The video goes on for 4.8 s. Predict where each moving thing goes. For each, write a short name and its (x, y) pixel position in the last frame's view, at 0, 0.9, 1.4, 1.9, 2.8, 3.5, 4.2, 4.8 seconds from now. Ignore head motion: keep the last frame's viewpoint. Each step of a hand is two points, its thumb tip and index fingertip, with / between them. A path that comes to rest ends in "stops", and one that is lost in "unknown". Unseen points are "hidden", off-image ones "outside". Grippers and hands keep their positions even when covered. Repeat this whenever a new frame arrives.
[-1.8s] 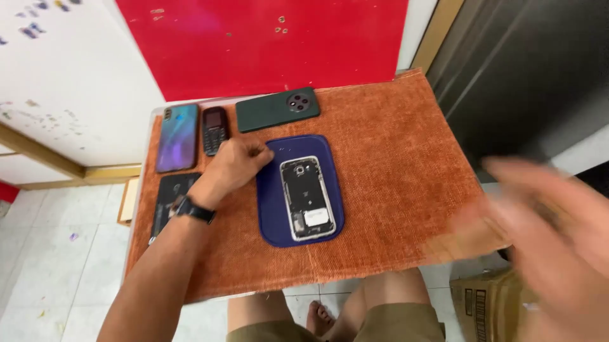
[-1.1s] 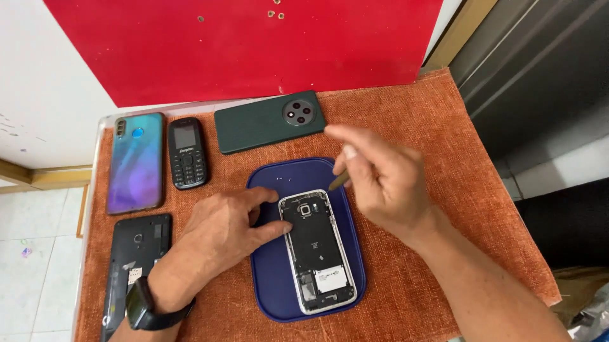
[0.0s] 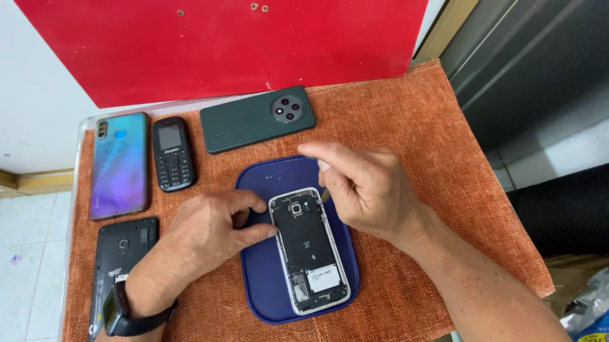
left hand: (272, 232)/(261, 220) (278, 236)/(263, 207) (280, 237)/(264, 203) (282, 240)/(270, 197) (280, 237)/(271, 198) (281, 236)/(271, 199) (281, 235)/(271, 196) (276, 233)/(234, 237)
right hand: (328, 162)/(304, 148) (307, 182)/(302, 171) (308, 178)/(299, 161) (325, 185)/(280, 163) (320, 182)/(281, 171) (322, 188)/(284, 172) stops

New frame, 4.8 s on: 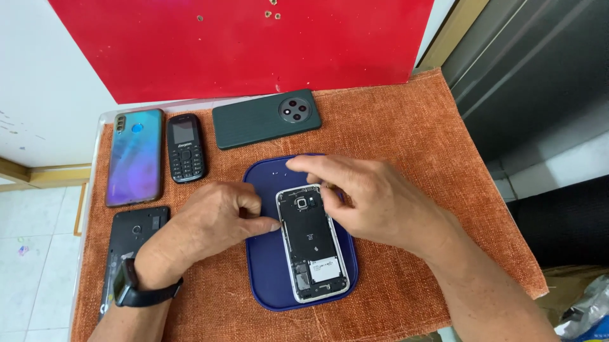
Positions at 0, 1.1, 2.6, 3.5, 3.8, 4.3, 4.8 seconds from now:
left hand: (279, 227)/(239, 229) (287, 220)/(276, 181) (288, 224)/(278, 188) stops
right hand: (327, 186)/(292, 164) (322, 190)/(294, 162) (319, 174)/(299, 147) (315, 175)/(302, 148) (320, 180)/(294, 160) (323, 172)/(296, 150) (318, 180)/(292, 167)

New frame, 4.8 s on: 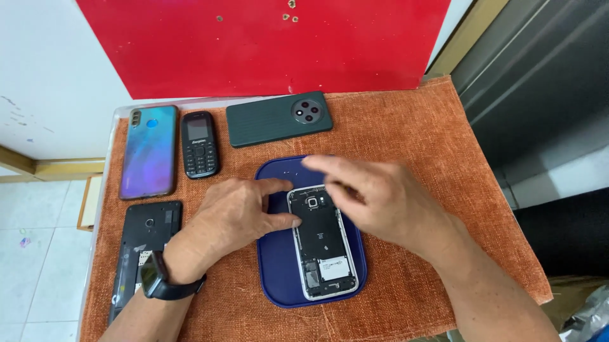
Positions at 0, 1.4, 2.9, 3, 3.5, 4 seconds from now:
right hand: (331, 181)/(307, 166) (331, 180)/(318, 150) (329, 180)/(318, 156) (339, 185)/(306, 160) (331, 181)/(311, 158) (340, 188)/(303, 158)

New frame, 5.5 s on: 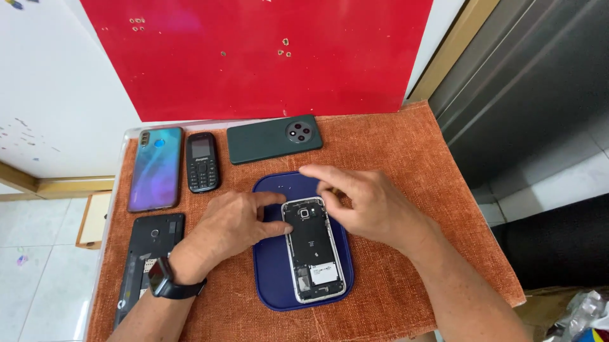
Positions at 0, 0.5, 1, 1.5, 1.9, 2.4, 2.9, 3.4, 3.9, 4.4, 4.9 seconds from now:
right hand: (329, 194)/(299, 166) (326, 195)/(298, 172) (327, 197)/(298, 167) (330, 189)/(306, 162) (328, 197)/(295, 168) (323, 187)/(303, 163) (326, 187)/(301, 169) (331, 192)/(300, 166) (325, 186)/(306, 168) (320, 184)/(310, 166) (327, 195)/(298, 177)

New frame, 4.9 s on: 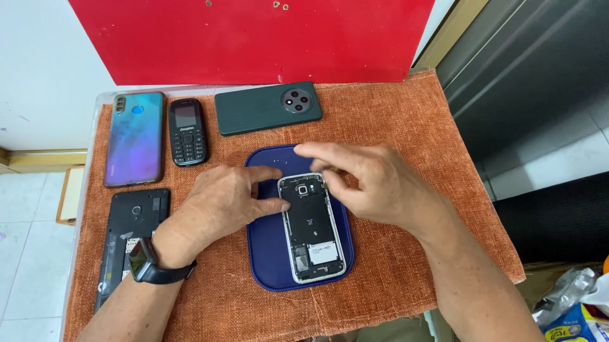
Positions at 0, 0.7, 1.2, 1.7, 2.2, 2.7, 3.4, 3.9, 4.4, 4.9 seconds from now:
small gold screwdriver: (336, 171) (341, 170) (347, 166) (340, 161) (337, 167) (342, 163) (344, 165) (339, 166) (346, 164) (338, 168)
right hand: (329, 171)/(298, 150) (328, 165)/(300, 146) (320, 159)/(313, 135) (333, 171)/(301, 136) (335, 172)/(300, 143) (337, 167)/(308, 139) (330, 160)/(308, 140) (330, 170)/(304, 144) (321, 167)/(315, 140) (337, 174)/(303, 149)

